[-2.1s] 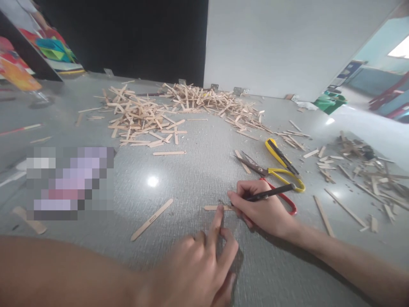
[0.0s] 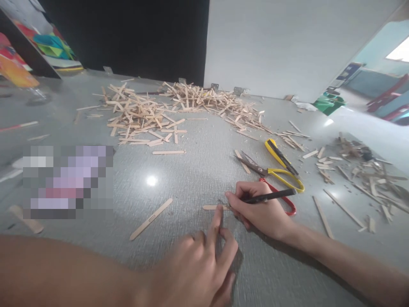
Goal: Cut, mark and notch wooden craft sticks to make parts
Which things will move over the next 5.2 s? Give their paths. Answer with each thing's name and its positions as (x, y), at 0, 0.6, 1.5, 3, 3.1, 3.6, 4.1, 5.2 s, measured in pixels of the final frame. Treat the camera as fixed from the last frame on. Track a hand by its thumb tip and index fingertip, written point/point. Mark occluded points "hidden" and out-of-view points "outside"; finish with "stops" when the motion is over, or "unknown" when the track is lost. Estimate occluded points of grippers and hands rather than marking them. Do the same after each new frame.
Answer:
black pen: (266, 197) (262, 195) (262, 195) (260, 196) (260, 196) (259, 196) (258, 196) (291, 214)
pen-marked wooden craft stick: (220, 207) (220, 207) (220, 208) (219, 207) (219, 207) (219, 207) (220, 207) (230, 214)
left hand: (223, 271)/(226, 235) (223, 272)/(225, 235) (222, 271)/(224, 234) (221, 270)/(225, 235) (221, 270)/(225, 234) (221, 269)/(225, 234) (220, 269)/(224, 234) (266, 244)/(256, 270)
right hand: (224, 194)/(241, 211) (221, 194)/(236, 211) (226, 194)/(244, 209) (221, 195)/(237, 212) (221, 196)/(237, 212) (221, 196)/(239, 212) (220, 198)/(239, 214) (267, 188)/(250, 210)

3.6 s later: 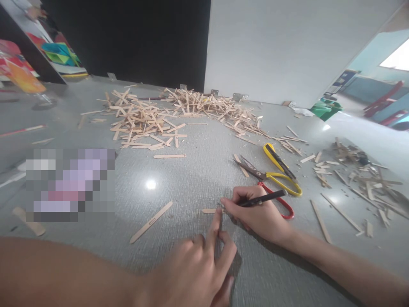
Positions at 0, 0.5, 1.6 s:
black pen: (258, 200) (257, 200) (288, 217)
pen-marked wooden craft stick: (219, 211) (220, 211) (229, 217)
left hand: (221, 272)/(225, 237) (220, 272)/(224, 238) (263, 246)/(254, 272)
right hand: (220, 200)/(238, 216) (220, 201)/(239, 217) (264, 191)/(248, 213)

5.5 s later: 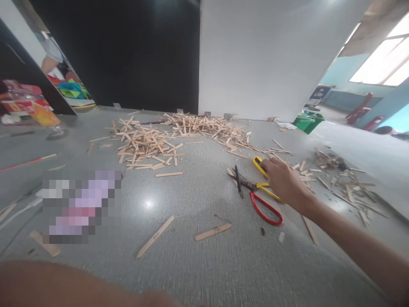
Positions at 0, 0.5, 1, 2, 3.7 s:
yellow utility knife: (265, 170) (265, 173) (283, 157) (249, 185) (257, 169)
scissors with red and yellow handles: (257, 191) (257, 191) (257, 191) (257, 195) (276, 183)
pen-marked wooden craft stick: (213, 232) (214, 232) (219, 234) (234, 288) (226, 279)
pen-marked wooden craft stick: (156, 236) (156, 236) (156, 236) (156, 236) (246, 233)
right hand: (270, 172)/(261, 170) (262, 172)/(269, 174) (261, 162)/(268, 172) (247, 189)/(250, 184) (263, 179)/(263, 172)

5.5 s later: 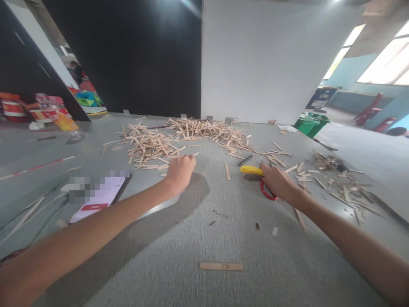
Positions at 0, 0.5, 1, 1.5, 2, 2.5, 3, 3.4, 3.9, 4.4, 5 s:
yellow utility knife: (254, 171) (277, 162) (258, 196) (260, 207) (262, 217) (262, 213) (262, 212) (262, 212) (263, 211) (262, 210) (260, 211)
pen-marked wooden craft stick: (222, 267) (226, 268) (215, 248) (215, 222) (216, 217) (206, 226) (212, 219) (213, 215) (218, 217) (222, 212) (223, 215)
left hand: (196, 173)/(194, 164) (229, 272)/(228, 271) (219, 270)/(221, 257) (214, 246)/(221, 228) (219, 242)/(221, 219) (214, 243)/(218, 228) (205, 227)/(214, 222) (212, 239)/(214, 223) (217, 236)/(222, 218) (213, 232)/(225, 216) (219, 233)/(226, 217)
right hand: (258, 179)/(259, 173) (254, 161)/(245, 172) (228, 195)/(223, 202) (223, 206)/(229, 218) (224, 207)/(229, 216) (224, 203)/(230, 212) (225, 204)/(230, 212) (225, 203)/(230, 211) (225, 203)/(232, 216) (225, 201)/(230, 212) (224, 201)/(228, 211)

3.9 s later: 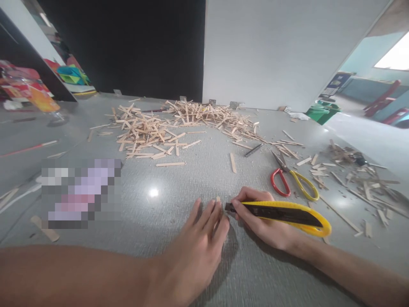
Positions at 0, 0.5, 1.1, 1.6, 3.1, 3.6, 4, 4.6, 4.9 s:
yellow utility knife: (281, 214) (280, 213) (277, 214) (276, 214) (275, 224) (277, 227) (277, 227) (278, 225) (279, 220)
left hand: (221, 240)/(227, 218) (216, 234)/(230, 215) (223, 237)/(232, 216) (225, 238)/(232, 214) (231, 261)/(230, 232) (229, 261)/(235, 227) (227, 259)/(232, 229) stops
right hand: (232, 202)/(240, 217) (232, 200)/(238, 213) (230, 200)/(235, 211) (229, 202)/(233, 212) (228, 207)/(237, 217) (229, 207)/(239, 219) (230, 207)/(239, 221) (231, 205)/(241, 222) (231, 201)/(239, 215)

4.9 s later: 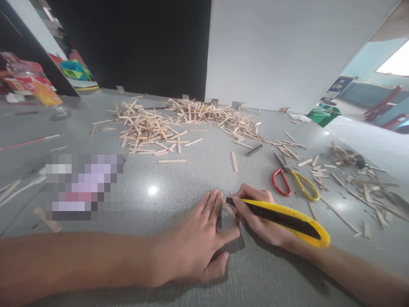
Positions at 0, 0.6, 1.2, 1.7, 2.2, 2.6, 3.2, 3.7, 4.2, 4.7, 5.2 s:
left hand: (226, 256)/(236, 224) (226, 256)/(237, 224) (227, 258)/(237, 225) (234, 265)/(237, 226) (233, 264)/(238, 226) (233, 266)/(241, 226) (231, 266)/(237, 229) (231, 268)/(235, 228) (234, 272)/(237, 227) (236, 272)/(239, 225) (233, 274)/(233, 228)
right hand: (233, 197)/(240, 211) (231, 199)/(237, 212) (230, 199)/(238, 213) (231, 200)/(240, 214) (231, 203)/(241, 216) (233, 201)/(246, 217) (230, 197)/(238, 212) (230, 198)/(241, 213) (231, 199)/(243, 215) (232, 201)/(245, 217) (234, 198)/(242, 214)

